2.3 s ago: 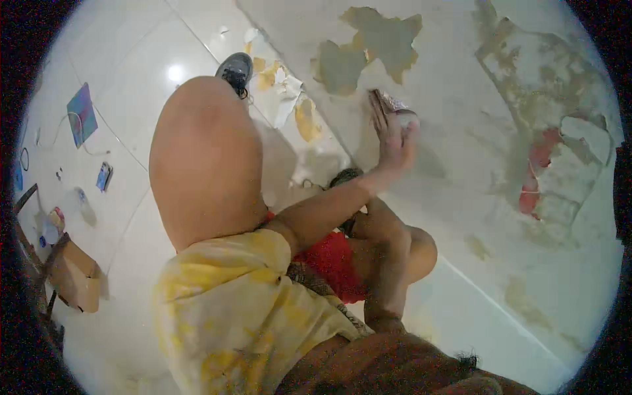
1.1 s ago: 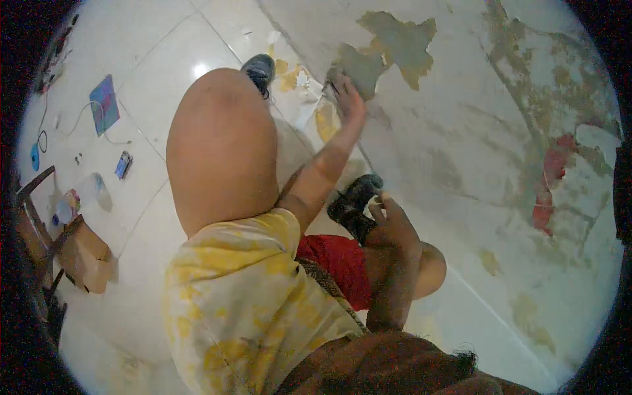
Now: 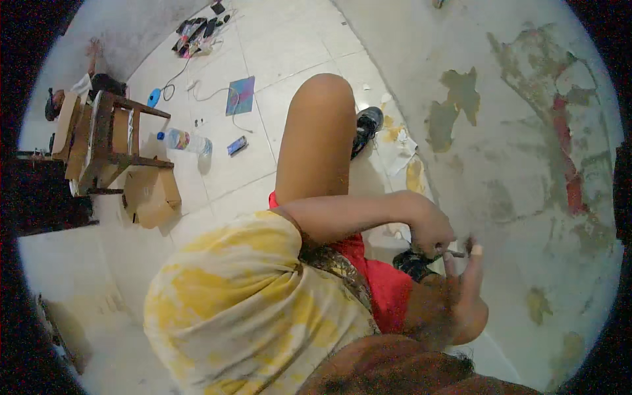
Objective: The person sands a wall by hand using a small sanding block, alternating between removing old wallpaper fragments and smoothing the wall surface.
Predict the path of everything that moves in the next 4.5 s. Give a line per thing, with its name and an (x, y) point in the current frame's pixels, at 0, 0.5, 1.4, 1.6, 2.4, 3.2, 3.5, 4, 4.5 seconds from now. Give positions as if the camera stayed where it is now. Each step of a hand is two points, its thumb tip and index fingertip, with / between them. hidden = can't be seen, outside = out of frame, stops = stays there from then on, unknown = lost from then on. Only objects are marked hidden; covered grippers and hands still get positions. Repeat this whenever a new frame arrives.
worn reddish sandpaper block: (454, 249) (436, 259) (422, 253) (420, 254) (420, 262) (429, 255) (429, 251) (420, 248) (458, 248)
left hand: (426, 254)/(424, 247) (450, 143)/(447, 149) (451, 134)/(451, 139) (445, 118)/(449, 123) (457, 185)/(452, 157) (450, 142)/(445, 137) (438, 176)/(436, 171) (445, 167)/(442, 140) (450, 193)/(442, 195)
right hand: (454, 253)/(474, 239) (440, 270)/(450, 266) (426, 268)/(439, 264) (426, 269)/(439, 266) (425, 276)/(435, 274) (431, 270)/(443, 265) (434, 269)/(449, 259) (426, 265)/(442, 256) (448, 264)/(463, 259)

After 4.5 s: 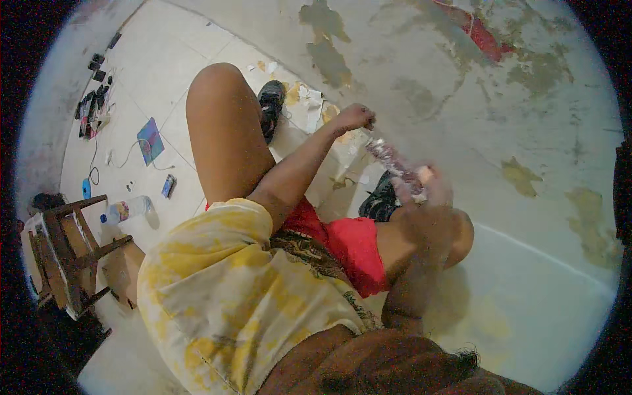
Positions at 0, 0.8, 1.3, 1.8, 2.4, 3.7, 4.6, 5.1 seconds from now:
worn reddish sandpaper block: (395, 165) (388, 50) (315, 12) outside (331, 4) (334, 2) (394, 118) (417, 121)
left hand: (375, 118)/(369, 124) (378, 66)/(378, 57) (336, 6)/(309, 4) outside outside/(324, 1) (346, 14)/(339, 18) (403, 128)/(394, 132) (178, 93)/(173, 86)
right hand: (393, 186)/(409, 174) (434, 146)/(450, 131) (374, 190)/(387, 167) (372, 189)/(381, 167) (375, 195)/(379, 171) (383, 178)/(387, 165) (409, 129)/(414, 117) (422, 129)/(416, 114)

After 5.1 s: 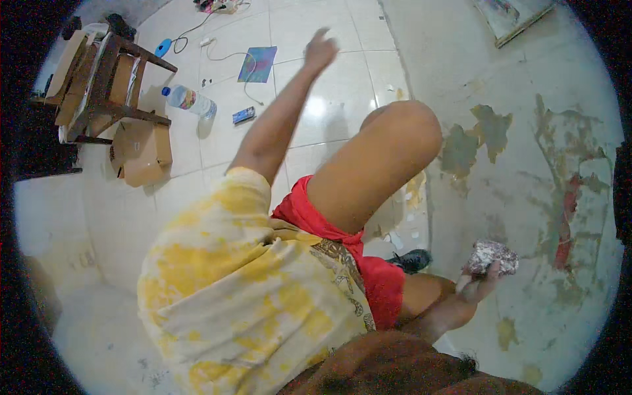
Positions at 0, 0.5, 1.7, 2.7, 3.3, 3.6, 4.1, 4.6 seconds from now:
worn reddish sandpaper block: (493, 259) (486, 253) (474, 265) (458, 269) (460, 275) (465, 282) stops
colorful Arctic Monkeys poster: (258, 64) (258, 64) (258, 64) (275, 78) (314, 7) outside (410, 42) (413, 53)
left hand: (329, 58)/(328, 48) (276, 80)/(274, 79) (298, 163)/(303, 156) (272, 108)/(271, 105) (284, 32)/(281, 22) (308, 14)/(310, 9) (317, 12)/(332, 7) (319, 15)/(333, 9)
right hand: (493, 267)/(495, 253) (490, 253)/(490, 251) (471, 262)/(471, 264) (454, 265)/(455, 267) (453, 275)/(455, 272) (455, 283)/(458, 280) (451, 289)/(462, 283) (453, 291)/(462, 284)

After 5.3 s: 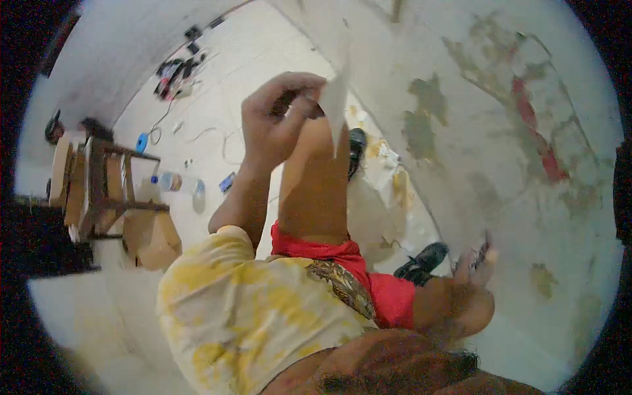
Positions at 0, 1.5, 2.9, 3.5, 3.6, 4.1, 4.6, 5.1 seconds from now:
worn reddish sandpaper block: (480, 257) (508, 224) (503, 222) (498, 220) (498, 221) (502, 219) (497, 220) (498, 215)
colorful Arctic Monkeys poster: (336, 94) (522, 161) (514, 164) (513, 161) (513, 160) (516, 164) (515, 163) (518, 154)
left hand: (306, 92)/(312, 81) (495, 188)/(493, 179) (491, 182)/(491, 185) (487, 180)/(489, 184) (487, 180)/(489, 184) (489, 181)/(489, 185) (486, 181)/(485, 180) (479, 200)/(482, 192)
right hand: (466, 251)/(474, 240) (493, 204)/(506, 190) (489, 199)/(502, 192) (486, 197)/(499, 188) (486, 198)/(498, 188) (490, 197)/(498, 188) (485, 198)/(490, 186) (486, 201)/(490, 196)

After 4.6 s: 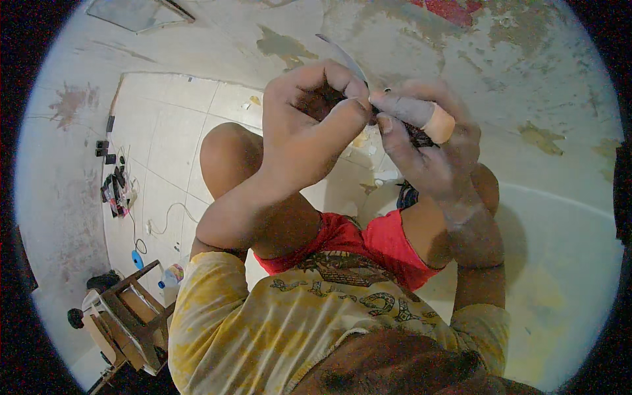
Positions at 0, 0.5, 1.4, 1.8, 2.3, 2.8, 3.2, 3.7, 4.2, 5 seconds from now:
worn reddish sandpaper block: (420, 135) (423, 124) (451, 144) (451, 114) (414, 97) (358, 142) (368, 144) (404, 150) (444, 167) (451, 167)
colorful Arctic Monkeys poster: (347, 60) (330, 54) (379, 124) (346, 133) (299, 162) (243, 136) (250, 129) (283, 132) (314, 158) (328, 151)
left hand: (363, 101)/(361, 100) (381, 124)/(373, 115) (349, 88)/(351, 69) (263, 87)/(268, 96) (191, 147)/(206, 148) (181, 182)/(187, 177) (198, 164)/(204, 160) (231, 145)/(235, 156) (225, 172)/(243, 179) (251, 165)/(259, 180)
right hand: (385, 118)/(376, 101) (393, 118)/(394, 108) (437, 89)/(436, 87) (445, 53)/(437, 51) (392, 44)/(389, 49) (318, 107)/(335, 106) (329, 104)/(329, 111) (366, 118)/(364, 113) (421, 121)/(408, 103) (439, 120)/(428, 104)

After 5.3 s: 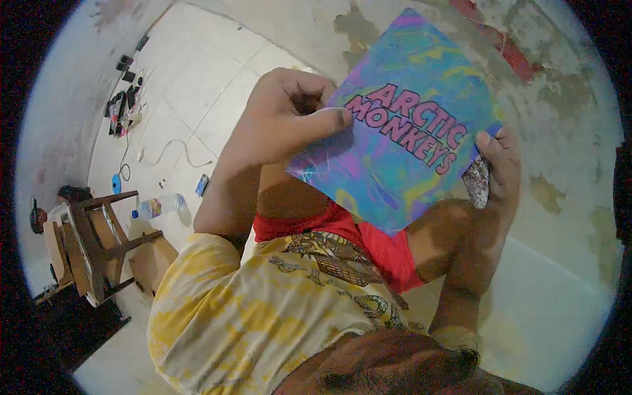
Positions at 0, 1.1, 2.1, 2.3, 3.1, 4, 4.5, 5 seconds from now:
worn reddish sandpaper block: (477, 182) (410, 146) (420, 157) (416, 159) (418, 163) (423, 139) (429, 141) (420, 139)
colorful Arctic Monkeys poster: (400, 123) (379, 64) (426, 57) (408, 61) (366, 91) (163, 187) (206, 229) (179, 247)
left hand: (346, 119)/(330, 126) (328, 58)/(332, 43) (359, 82)/(352, 35) (359, 80)/(350, 36) (319, 58)/(306, 39) (158, 213)/(157, 210) (222, 232)/(227, 228) (328, 96)/(325, 67)
right hand: (483, 134)/(475, 119) (379, 139)/(392, 150) (408, 113)/(407, 122) (404, 116)/(406, 125) (408, 117)/(413, 125) (409, 102)/(401, 88) (418, 102)/(413, 94) (406, 101)/(407, 92)

